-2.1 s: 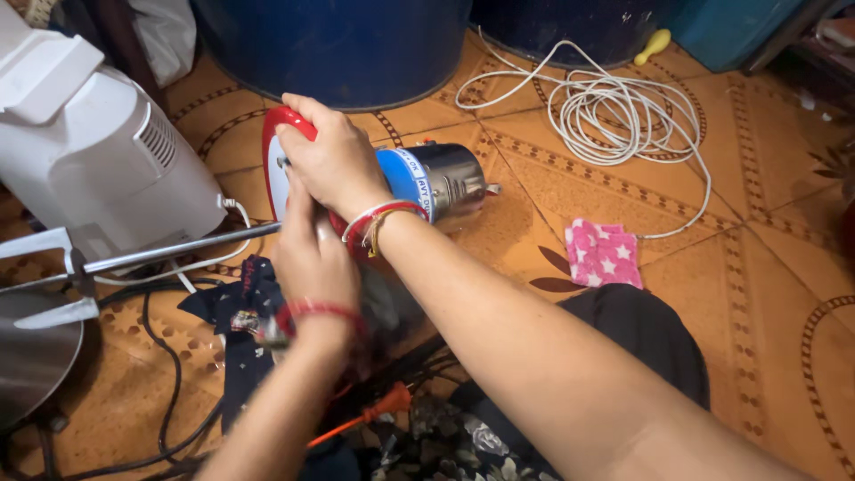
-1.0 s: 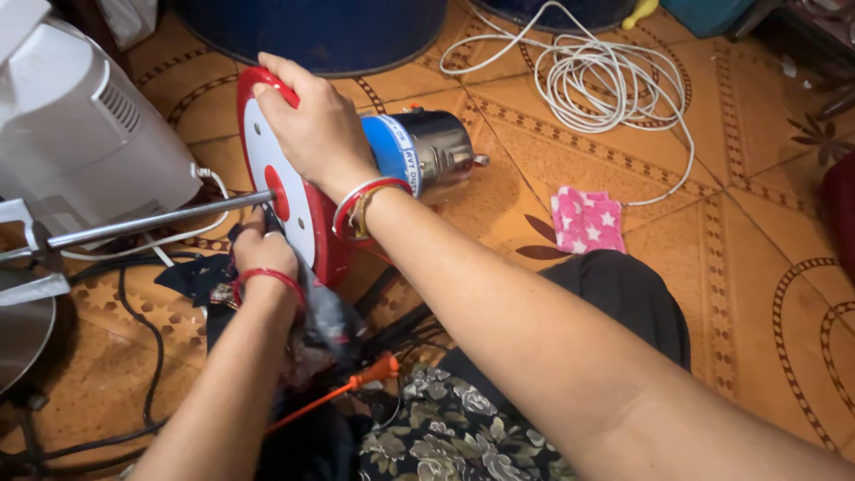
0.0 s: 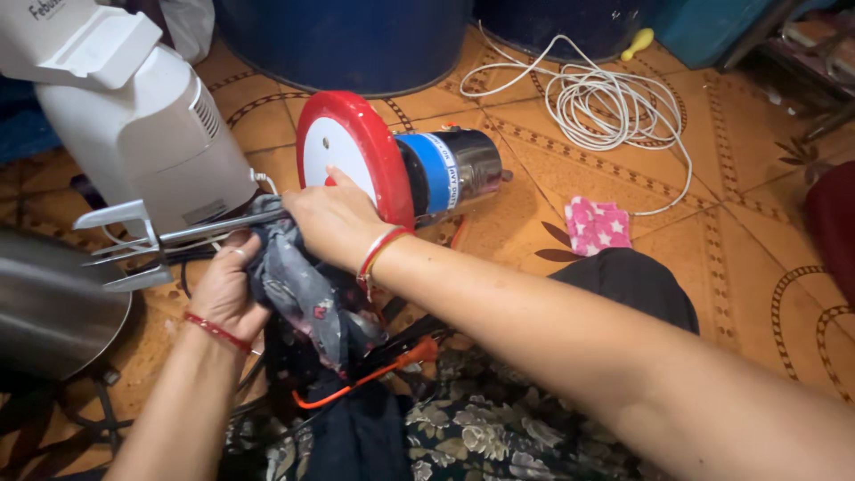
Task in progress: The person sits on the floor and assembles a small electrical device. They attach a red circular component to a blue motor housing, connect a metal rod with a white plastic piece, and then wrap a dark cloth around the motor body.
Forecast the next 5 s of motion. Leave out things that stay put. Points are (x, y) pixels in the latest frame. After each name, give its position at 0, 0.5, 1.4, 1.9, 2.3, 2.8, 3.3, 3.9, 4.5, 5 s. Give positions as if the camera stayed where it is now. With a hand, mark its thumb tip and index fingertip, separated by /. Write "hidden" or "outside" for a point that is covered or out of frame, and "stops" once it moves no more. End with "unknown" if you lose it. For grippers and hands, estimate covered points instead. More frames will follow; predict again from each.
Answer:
dark patterned cloth: (305, 291) (287, 294) (324, 329) (328, 311) (322, 323) (302, 317) (296, 322) (300, 319) (301, 304) (304, 303)
left hand: (260, 230)/(269, 207) (187, 233)/(196, 227) (255, 219)/(259, 208) (195, 214)/(221, 200) (162, 218)/(221, 201) (218, 221)/(235, 248) (216, 250)/(159, 200) (210, 281)/(152, 180) (207, 227)/(209, 217) (205, 227)/(211, 210)
right hand: (311, 218)/(297, 213) (306, 208)/(291, 208) (246, 215)/(229, 176) (320, 234)/(287, 210) (228, 245)/(192, 183) (264, 248)/(241, 204) (292, 263)/(237, 207) (300, 258)/(241, 200) (305, 243)/(258, 196) (308, 243)/(281, 195)

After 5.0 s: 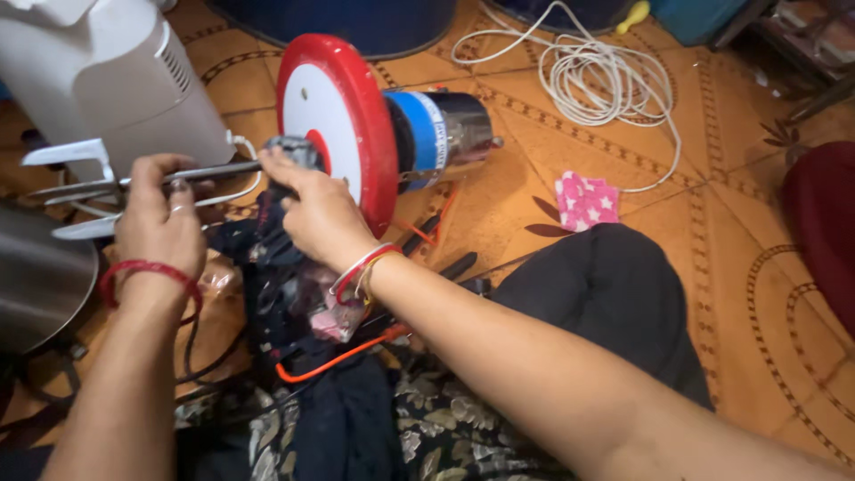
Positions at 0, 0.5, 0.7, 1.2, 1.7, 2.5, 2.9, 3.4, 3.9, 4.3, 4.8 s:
electric churner with red disc and blue-steel motor: (367, 138) (327, 102) (397, 116) (388, 129) (403, 117) (403, 120) (394, 129) (395, 133) (399, 132) (388, 138) (382, 148)
dark patterned cloth: (287, 267) (376, 139) (395, 235) (426, 251) (417, 234) (398, 241) (413, 243) (409, 247) (418, 231) (408, 243) (396, 246)
left hand: (180, 183)/(186, 164) (195, 166)/(186, 147) (336, 75)/(325, 40) (363, 48)/(306, 11) (380, 67)/(368, 52) (367, 55)/(321, 5) (362, 62)/(295, 31) (374, 68)/(303, 37) (377, 106)/(307, 46) (358, 145)/(303, 57) (354, 111)/(320, 55)
right hand: (292, 205)/(263, 152) (450, 6)/outside (374, 86)/(398, 23) (436, 159)/(429, 121) (425, 139)/(422, 99) (417, 82)/(412, 75) (436, 131)/(432, 94) (425, 104)/(416, 85) (449, 101)/(450, 84) (402, 142)/(393, 104) (402, 109)/(396, 96)

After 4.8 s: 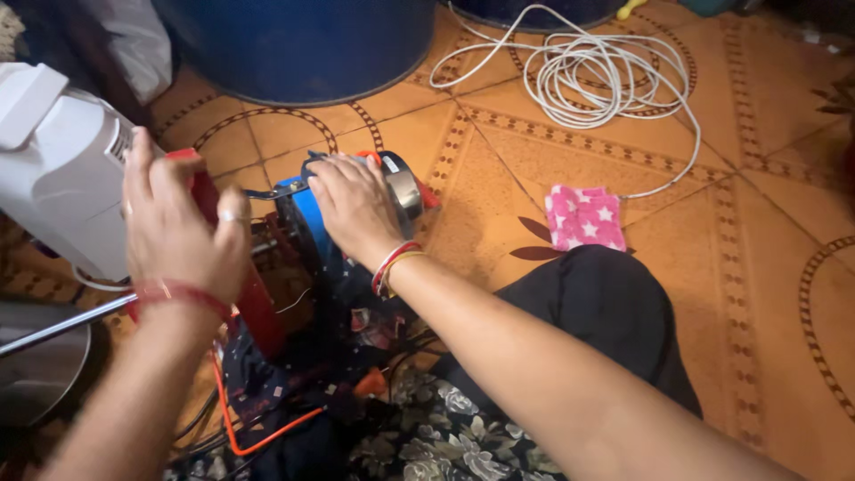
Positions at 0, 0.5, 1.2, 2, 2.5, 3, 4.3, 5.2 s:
electric churner with red disc and blue-steel motor: (281, 234) (303, 225) (305, 236) (299, 239) (294, 243) (297, 245) (425, 185) (318, 171)
dark patterned cloth: (331, 321) (346, 316) (345, 316) (353, 306) (356, 298) (352, 317) (432, 280) (361, 294)
left hand: (237, 205)/(190, 159) (246, 162)/(243, 160) (253, 195)/(251, 166) (244, 187)/(170, 168) (240, 190)/(166, 172) (249, 191)/(167, 172) (433, 146)/(358, 86) (270, 153)/(261, 90)
right hand: (315, 180)/(313, 165) (324, 194)/(316, 173) (340, 182)/(339, 172) (298, 181)/(300, 185) (308, 169)/(313, 178) (329, 210)/(337, 174) (474, 153)/(478, 138) (398, 192)/(370, 161)

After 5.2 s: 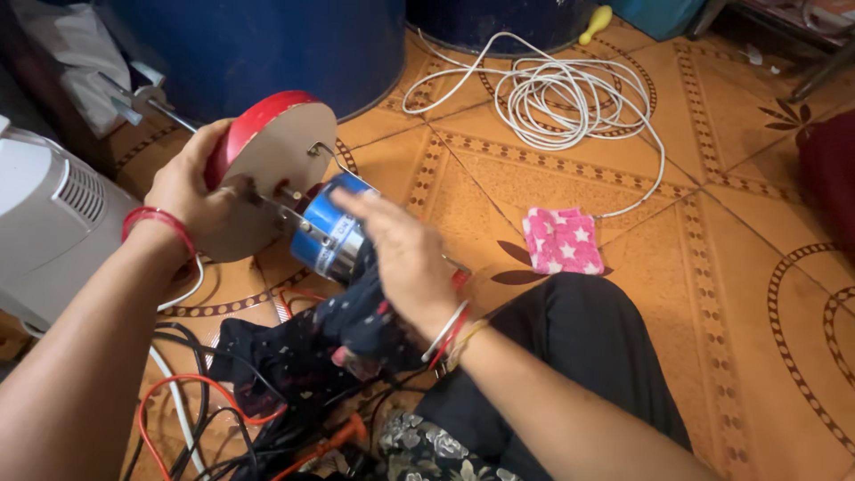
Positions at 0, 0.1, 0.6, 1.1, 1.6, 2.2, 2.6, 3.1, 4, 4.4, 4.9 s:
electric churner with red disc and blue-steel motor: (294, 200) (295, 205) (273, 200) (257, 206) (261, 205) (264, 208) (252, 210) (264, 216) stops
dark patterned cloth: (341, 327) (353, 309) (342, 324) (349, 344) (352, 352) (358, 342) (353, 361) (362, 344) (352, 315) (381, 425) (372, 417)
orange power cord with plug: (214, 387) (214, 387) (214, 387) (214, 387) (214, 387) (214, 387) (214, 387) (308, 329) (246, 348) (255, 383) (315, 291)
left hand: (242, 186)/(230, 123) (234, 194)/(220, 133) (194, 209)/(137, 139) (342, 285)/(311, 229) (347, 316)/(307, 239) (357, 307)/(294, 238) (358, 318)/(273, 244) (321, 333)/(298, 319) (262, 365)/(249, 390) (298, 472)/(294, 467) (326, 330)/(303, 309)
right hand: (373, 221)/(344, 192) (412, 194)/(389, 162) (367, 243)/(375, 208) (350, 275)/(334, 249) (312, 277)/(307, 230) (328, 237)/(327, 202) (337, 274)/(332, 235) (388, 263)/(385, 259) (373, 210)/(353, 193) (398, 361)/(393, 361) (397, 307)/(400, 263)

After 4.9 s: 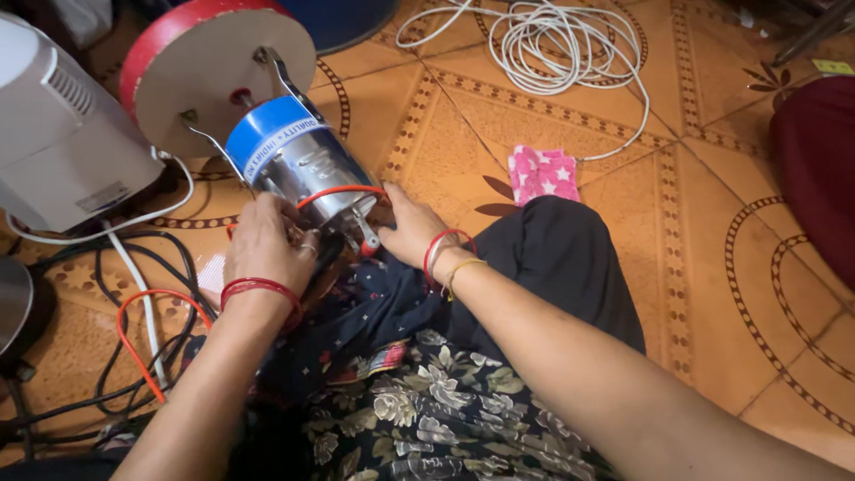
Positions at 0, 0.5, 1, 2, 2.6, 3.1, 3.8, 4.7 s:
dark patterned cloth: (350, 321) (350, 321) (330, 243) (292, 339) (306, 377) (274, 359) (327, 284) (287, 316)
orange power cord with plug: (301, 203) (285, 211) (160, 286) (194, 168) (188, 198) (240, 164) (198, 204) (134, 125)
left hand: (310, 237)/(288, 215) (280, 219)/(266, 218) (307, 252)/(287, 198) (150, 177)/(191, 146) (79, 176)/(76, 159) (122, 178)/(172, 171) (140, 245)/(120, 250) (65, 124)/(58, 96)
right hand: (380, 228)/(385, 188) (329, 225)/(355, 243) (284, 127)/(262, 148) (247, 262)/(231, 189) (231, 367)/(200, 342) (193, 262)/(180, 260) (324, 146)/(310, 179) (237, 365)/(234, 338)

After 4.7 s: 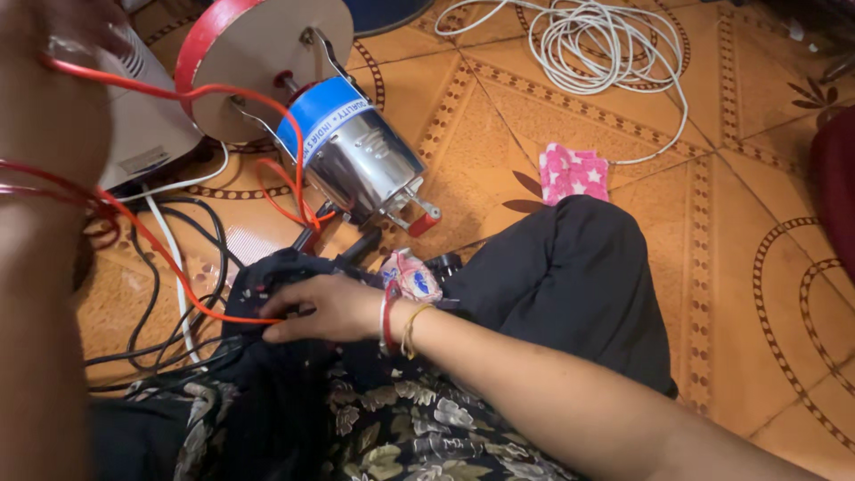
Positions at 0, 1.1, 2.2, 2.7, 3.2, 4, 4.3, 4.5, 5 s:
electric churner with red disc and blue-steel motor: (298, 98) (298, 98) (298, 98) (298, 98) (313, 85) (299, 95) (297, 93) (293, 97) (300, 97)
dark patterned cloth: (321, 294) (352, 288) (366, 240) (356, 238) (369, 231) (386, 223) (357, 237) (370, 233) (370, 236)
orange power cord with plug: (187, 96) (210, 253) (247, 199) (228, 136) (251, 217) (233, 231) (232, 230) (223, 233) (242, 229)
left hand: (128, 90)/(123, 63) (287, 320)/(278, 309) (249, 206)/(240, 210) (265, 127)/(241, 87) (321, 131)/(291, 101) (304, 152)/(275, 118) (301, 153)/(271, 118) (301, 156)/(271, 122) (307, 175)/(272, 123)
right hand: (273, 337)/(268, 312) (330, 211)/(327, 218) (393, 156)/(409, 124) (378, 147)/(361, 113) (387, 133)/(374, 111) (402, 131)/(390, 107) (361, 160)/(332, 137) (382, 127)/(371, 97) (371, 150)/(356, 113)

